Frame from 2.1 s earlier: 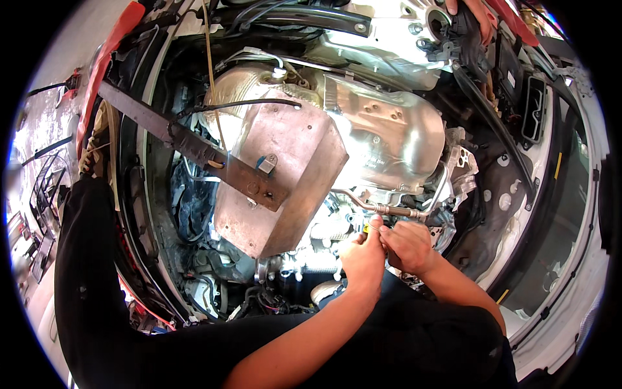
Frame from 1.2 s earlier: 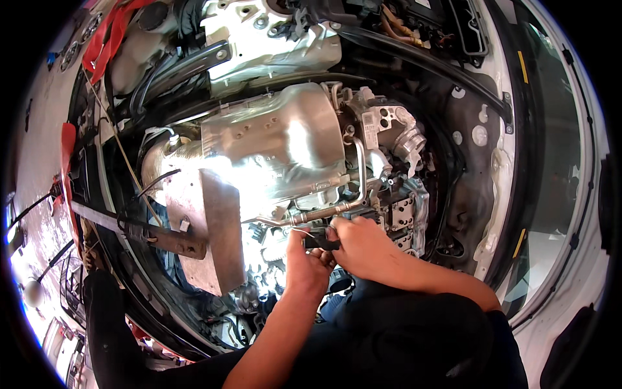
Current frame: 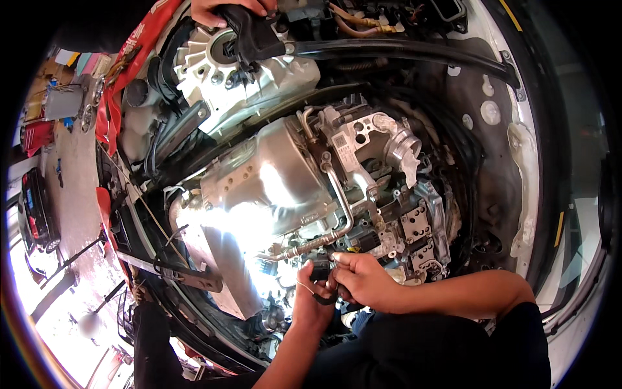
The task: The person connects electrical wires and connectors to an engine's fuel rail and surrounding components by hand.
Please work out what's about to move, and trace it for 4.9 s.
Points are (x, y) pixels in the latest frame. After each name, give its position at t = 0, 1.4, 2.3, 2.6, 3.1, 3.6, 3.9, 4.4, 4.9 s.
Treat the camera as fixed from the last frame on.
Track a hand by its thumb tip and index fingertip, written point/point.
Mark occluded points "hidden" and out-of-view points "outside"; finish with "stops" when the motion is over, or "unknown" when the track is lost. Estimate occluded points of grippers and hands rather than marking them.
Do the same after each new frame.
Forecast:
black connector with thin wire loop: (322, 282) (320, 264) (331, 257) (331, 256) (334, 261) (331, 260) (334, 262) (338, 262) (343, 262)
left hand: (306, 265)/(327, 264) (313, 277)/(305, 267) (317, 263)/(322, 262) (314, 262)/(321, 258) (312, 266)/(322, 258) (307, 259)/(311, 249) (307, 255)/(313, 248) (316, 257)/(318, 248) (324, 254)/(323, 243)
right hand: (334, 270)/(333, 282) (333, 272)/(328, 250) (332, 252)/(347, 257) (335, 248)/(349, 254) (335, 249)/(342, 248) (331, 253)/(342, 257) (333, 253)/(349, 252) (330, 260)/(339, 237) (345, 263)/(337, 256)

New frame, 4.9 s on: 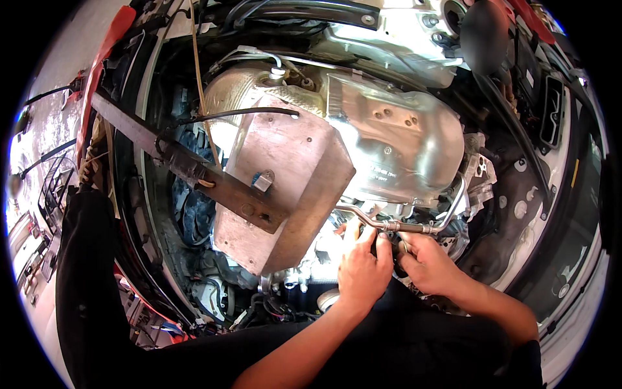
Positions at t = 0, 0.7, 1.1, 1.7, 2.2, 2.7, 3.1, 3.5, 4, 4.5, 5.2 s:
black connector with thin wire loop: (397, 253) (392, 254) (392, 251) (398, 248) (397, 243) (395, 242) (393, 241) (394, 249) (391, 231) (393, 228) (397, 223)
left hand: (384, 236)/(379, 224) (383, 228)/(383, 222) (374, 235)/(372, 224) (380, 232)/(376, 227) (381, 246)/(353, 230) (384, 245)/(358, 231) (384, 245)/(356, 229) (383, 247)/(359, 232) (391, 247)/(365, 233) (404, 264)/(389, 247) (392, 245)/(368, 229)
right hand: (400, 255)/(390, 244) (389, 262)/(377, 241) (395, 269)/(388, 247) (407, 264)/(395, 258) (401, 258)/(408, 257) (414, 264)/(419, 258) (406, 270)/(405, 262) (395, 263)/(393, 257) (389, 235)/(398, 248) (393, 268)/(387, 258) (406, 247)/(387, 228)

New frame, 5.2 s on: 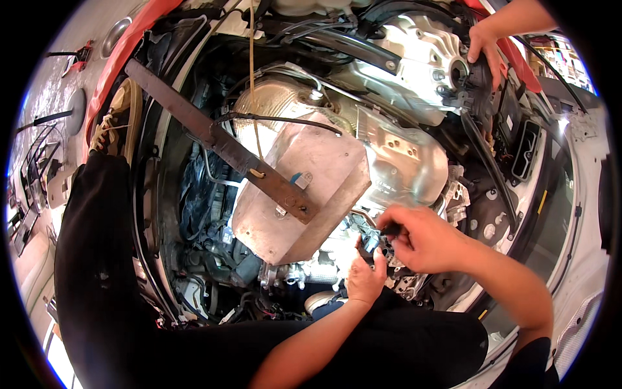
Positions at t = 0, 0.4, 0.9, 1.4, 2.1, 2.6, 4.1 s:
black connector with thin wire loop: (390, 230) (376, 231) (370, 243) (372, 246) (389, 253) (390, 238) (406, 248)
left hand: (379, 251)/(358, 237) (371, 253)/(348, 237) (378, 228)/(368, 213) (387, 234)/(387, 210) (398, 246)/(394, 222) (395, 236)/(394, 229) (513, 272)/(508, 255)
right hand: (402, 243)/(387, 229) (400, 269)/(402, 263) (358, 244)/(376, 245) (359, 243)/(372, 244) (372, 241)/(394, 245) (366, 240)/(375, 249) (394, 239)/(393, 250)

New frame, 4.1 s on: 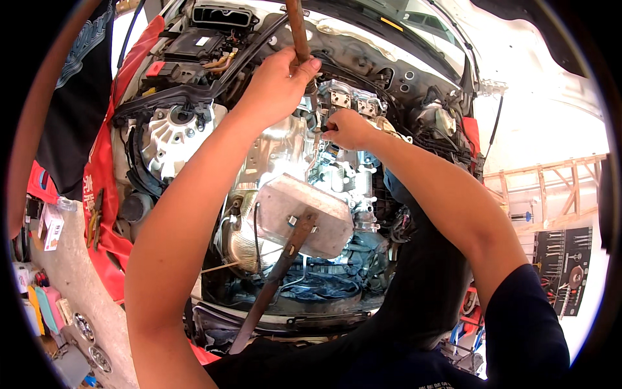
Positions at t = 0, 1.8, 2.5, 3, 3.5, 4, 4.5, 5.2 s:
black connector with thin wire loop: (328, 126) (337, 140) (338, 139) (338, 139) (338, 138) (332, 122) (332, 125) (339, 129)
long rusty slide hammer with hook: (301, 47) (316, 82) (312, 68) stops
left hand: (320, 62)/(310, 58) outside (209, 115)/(205, 102) (155, 151)/(144, 134) (158, 153)/(147, 138) (197, 132)/(197, 125) (213, 133)/(213, 128) (291, 154)/(285, 151)
right hand: (323, 138)/(332, 136) (333, 153)/(340, 141) (335, 152)/(340, 141) (337, 148)/(340, 139) (333, 148)/(336, 128) (325, 129)/(328, 133) (333, 122)/(333, 129) (345, 126)/(341, 131)

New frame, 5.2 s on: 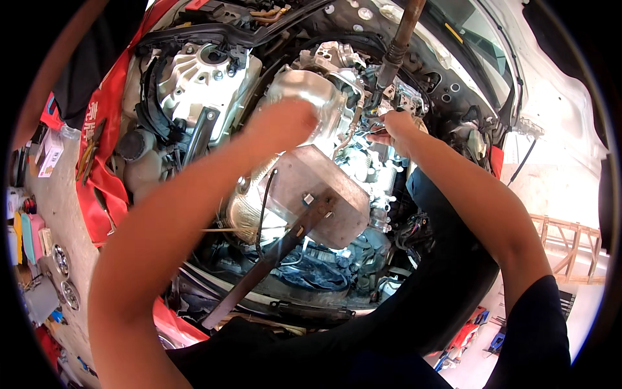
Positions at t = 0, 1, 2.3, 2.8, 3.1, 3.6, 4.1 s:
black connector with thin wire loop: (376, 118) (375, 120) (399, 120) (399, 118) (388, 125) (374, 134) (369, 124)
left hand: (323, 127)/(317, 123) (379, 144)/(372, 133) (365, 136)/(382, 134) (365, 143)/(378, 139) (359, 145)/(368, 139) (365, 137)/(354, 138) (366, 140)/(361, 132)
right hand: (384, 116)/(378, 120) (385, 119)/(376, 119) (379, 129)/(388, 130) (379, 117)/(388, 131) (373, 126)/(376, 134) (370, 126)/(369, 133) (362, 126)/(360, 130)

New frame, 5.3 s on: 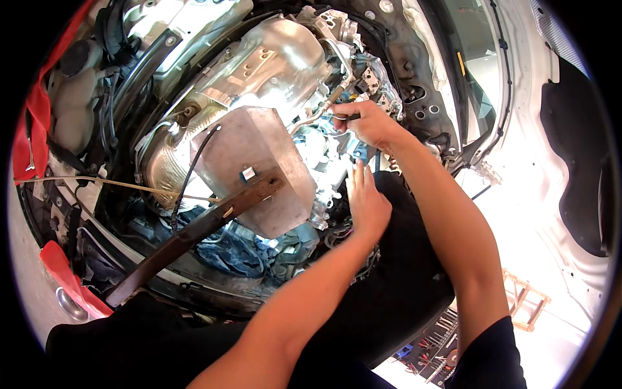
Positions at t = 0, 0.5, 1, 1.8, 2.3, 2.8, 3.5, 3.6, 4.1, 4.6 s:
black connector with thin wire loop: (348, 116) (333, 129) (332, 137) (340, 131) (338, 134) (344, 138) (340, 139) (342, 138) (343, 124) (339, 110)
left hand: (371, 190)/(364, 164) (317, 138)/(328, 129) (312, 131)/(330, 126) (320, 131)/(330, 134) (328, 137)/(337, 138) (332, 147)/(335, 148) (331, 151)/(334, 150) (330, 151)/(334, 152) (321, 140)/(327, 133) (323, 127)/(328, 120)
right hand: (347, 126)/(327, 117) (335, 139)/(315, 133) (343, 144)/(325, 140) (335, 122)/(345, 123) (321, 123)/(332, 124) (326, 113)/(336, 117) (324, 120)/(339, 119) (324, 118)/(339, 119) (341, 100)/(335, 104) (352, 88)/(346, 91)

